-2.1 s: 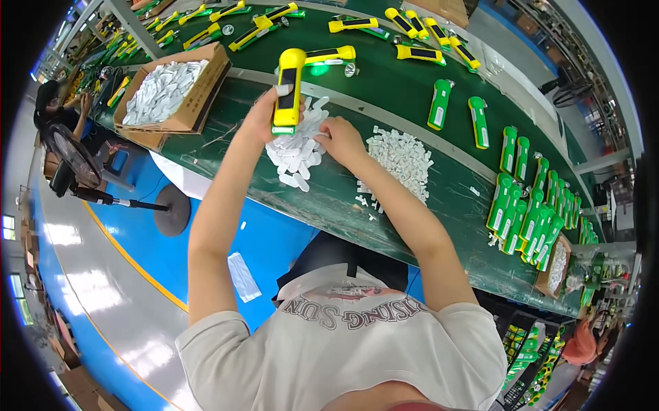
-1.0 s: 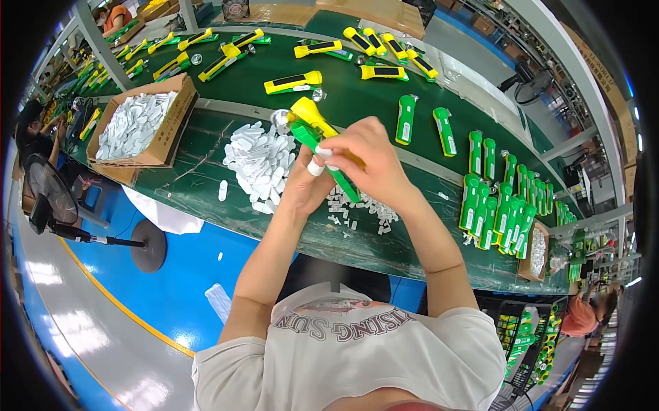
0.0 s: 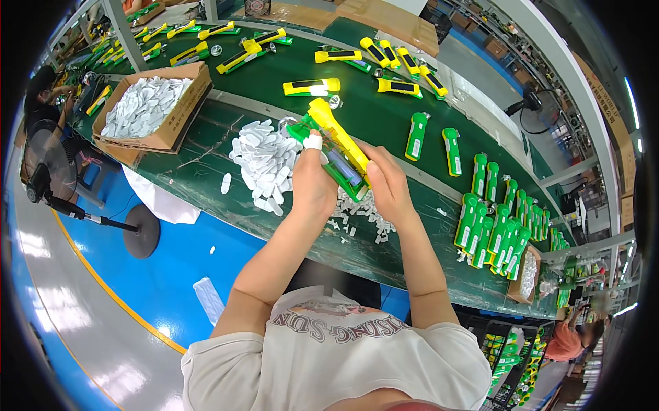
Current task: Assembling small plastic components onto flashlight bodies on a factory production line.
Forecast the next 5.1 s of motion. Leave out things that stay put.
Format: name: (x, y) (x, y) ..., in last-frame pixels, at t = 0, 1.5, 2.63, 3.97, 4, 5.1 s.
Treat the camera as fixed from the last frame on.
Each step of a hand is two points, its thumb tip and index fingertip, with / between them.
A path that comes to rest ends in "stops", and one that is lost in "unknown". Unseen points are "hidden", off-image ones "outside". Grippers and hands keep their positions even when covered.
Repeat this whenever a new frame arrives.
green and yellow flashlight: (334, 149) (380, 168) (396, 150) (385, 119) stops
green and yellow flashlight: (338, 57) (338, 57) (338, 57) (349, 126) (341, 128) (281, 166)
left hand: (311, 133)/(327, 131) (323, 142)/(339, 148) (379, 168)/(371, 149) (296, 119)/(317, 113) (285, 125)/(310, 120) (259, 157)/(276, 151)
right hand: (370, 165)/(359, 145) (394, 229)/(396, 219) (384, 162)/(399, 147) (356, 151)/(371, 127) (347, 154)/(363, 131) (312, 163)/(314, 156)

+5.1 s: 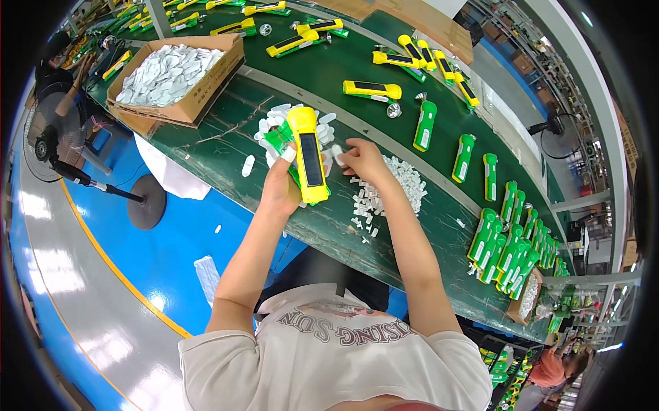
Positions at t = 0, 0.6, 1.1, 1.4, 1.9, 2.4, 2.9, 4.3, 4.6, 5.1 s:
green and yellow flashlight: (305, 154) (368, 167) (387, 196) (374, 168) (372, 161) (366, 165) (365, 172) (405, 210) (405, 206) (402, 197)
white oval plastic piece: (338, 155) (371, 166) (384, 188) (365, 166) (358, 170) hidden hidden hidden hidden hidden
small white plastic switch: hidden hidden hidden hidden hidden hidden hidden (424, 199) (406, 206) hidden
left hand: (290, 144)/(306, 140) (338, 147)/(373, 141) (375, 174)/(383, 158) (358, 155)/(373, 145) (349, 143)/(363, 139) (354, 153)/(358, 146) (363, 163)/(364, 160) (397, 202)/(399, 187) (398, 211)/(395, 180) (394, 207)/(392, 177)
right hand: (340, 156)/(343, 149) (379, 168)/(374, 151) (384, 182)/(385, 156) (381, 190)/(399, 153) (396, 180)/(393, 162) (385, 184)/(383, 163) (368, 210)/(370, 175) (426, 207)/(427, 200) (411, 209)/(413, 202) (400, 201)/(420, 187)

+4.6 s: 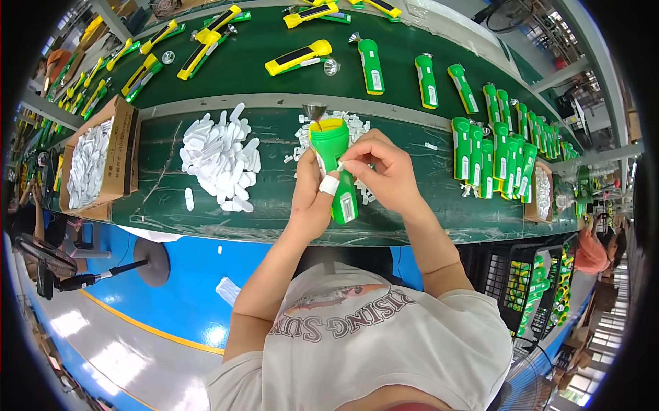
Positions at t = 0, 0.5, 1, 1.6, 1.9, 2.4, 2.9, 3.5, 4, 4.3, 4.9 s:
green and yellow flashlight: (335, 170) (330, 160) (263, 53) stops
green and yellow flashlight: (383, 6) (383, 6) (384, 7) (361, 1) (255, 91) (188, 157) (253, 154) (317, 166) (325, 161) (330, 165) (294, 150)
white oval plastic piece: hidden hidden hidden hidden hidden hidden (254, 135) (305, 158) (315, 161) (320, 161) (285, 161)
left hand: (336, 175)/(320, 142) (334, 170)/(318, 138) (266, 42)/(267, 41) (315, 25)/(334, 39) (222, 93)/(251, 75) (154, 162)/(175, 144) (207, 153)/(234, 123) (291, 157)/(301, 131) (306, 153)/(306, 135) (310, 154)/(313, 132) (262, 141)/(285, 130)
right hand: (349, 166)/(347, 158) (338, 161)/(352, 135) (392, 20)/(407, 6) (371, 27)/(379, 9) (274, 120)/(280, 79) (261, 146)/(252, 139) (266, 140)/(246, 131) (303, 154)/(301, 129) (312, 161)/(317, 138) (320, 155)/(324, 133) (321, 164)/(315, 140)

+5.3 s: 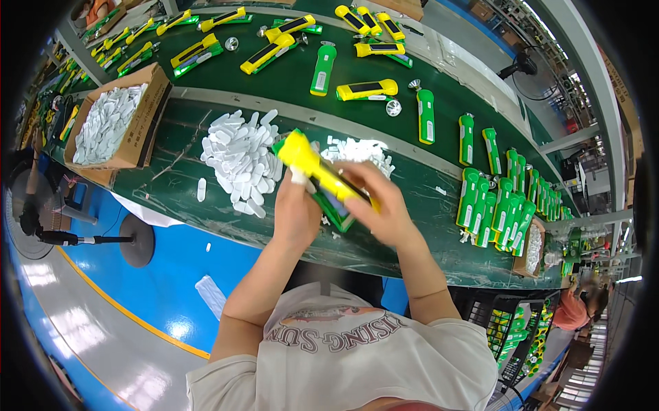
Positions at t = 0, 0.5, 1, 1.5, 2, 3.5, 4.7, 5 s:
green and yellow flashlight: (323, 179) (321, 204) (344, 186) (345, 181) (337, 184) (296, 167) (364, 179) (380, 183)
white oval plastic piece: (310, 186) hidden hidden hidden (316, 187) (292, 152) hidden hidden
small white plastic switch: hidden hidden hidden hidden hidden hidden (370, 166) (380, 178)
left hand: (298, 162)/(312, 147) (301, 193)/(328, 167) (301, 175)/(322, 164) (323, 166)/(332, 161) (341, 199)/(334, 169) (313, 143)/(318, 152) (360, 171)/(359, 154) (375, 187)/(367, 161)
right hand: (348, 200)/(339, 170) (331, 245)/(335, 210) (354, 222)/(368, 184) (370, 195)/(361, 178) (363, 204)/(359, 183) (388, 196)/(387, 181) (378, 165)/(378, 158) (386, 181)/(386, 176)

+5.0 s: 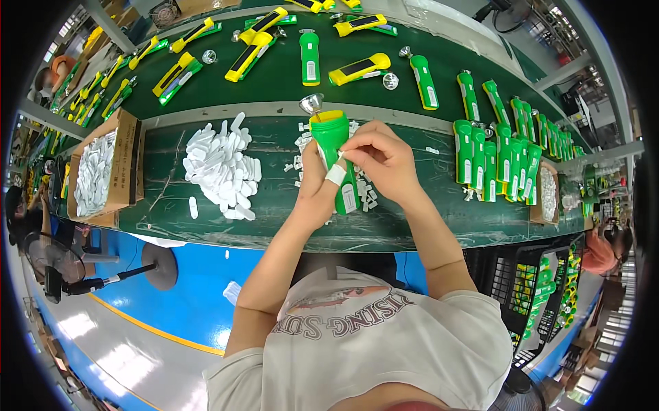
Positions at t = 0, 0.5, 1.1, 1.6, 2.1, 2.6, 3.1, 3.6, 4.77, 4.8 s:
green and yellow flashlight: (336, 160) (345, 150) (427, 71) (435, 84) stops
green and yellow flashlight: (359, 69) (359, 69) (356, 64) (277, 110) (194, 188) (209, 179) (258, 156) (254, 142) stops
white oval plastic piece: hidden hidden hidden hidden hidden (245, 146) (233, 154) (237, 149) (243, 150) (244, 150)
left hand: (340, 164)/(329, 138) (341, 141)/(337, 126) (355, 76)/(347, 60) (283, 97)/(277, 93) (184, 179)/(199, 175) (179, 175)/(205, 159) (212, 155)/(251, 118) (211, 149)/(237, 117) (275, 155)/(254, 128) (277, 158)/(255, 129)
right hand: (350, 155)/(346, 150) (346, 147)/(356, 115) (401, 86)/(411, 70) (330, 87)/(326, 67) (246, 154)/(252, 141) (250, 150)/(256, 147) (250, 160)/(224, 137) (264, 178)/(234, 139) (284, 142)/(271, 124) (283, 141)/(270, 124)

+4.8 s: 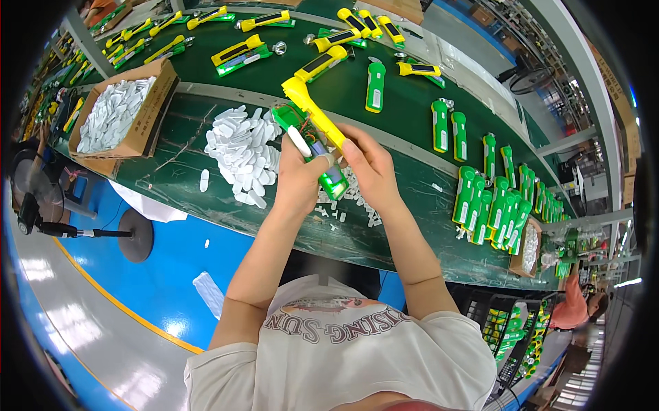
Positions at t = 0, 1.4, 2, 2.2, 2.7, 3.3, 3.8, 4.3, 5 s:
green and yellow flashlight: (313, 139) (308, 163) (317, 154) (360, 167) (365, 171) (431, 121) (427, 114) (425, 123) (425, 123)
green and yellow flashlight: (419, 70) (419, 70) (419, 70) (419, 70) (419, 70) (419, 70) (437, 67) (262, 89) (229, 147)
white oval plastic piece: (300, 141) (294, 157) hidden hidden hidden hidden hidden hidden hidden
small white plastic switch: hidden hidden (390, 180) (387, 164) (375, 169) hidden hidden hidden hidden
left hand: (330, 158)/(315, 126) (305, 153)/(317, 154) (300, 138)/(319, 139) (360, 155)/(361, 144) (371, 180)/(363, 150) (439, 115)/(432, 110) (431, 90)/(428, 100) (246, 91)/(268, 83) (191, 150)/(216, 129)
right hand: (346, 144)/(334, 126) (333, 194)/(320, 173) (396, 185)/(396, 178) (391, 168)/(392, 161) (377, 174)/(383, 168) (451, 84)/(450, 63) (448, 88)/(449, 71) (274, 129)/(310, 105) (288, 134)/(289, 134)

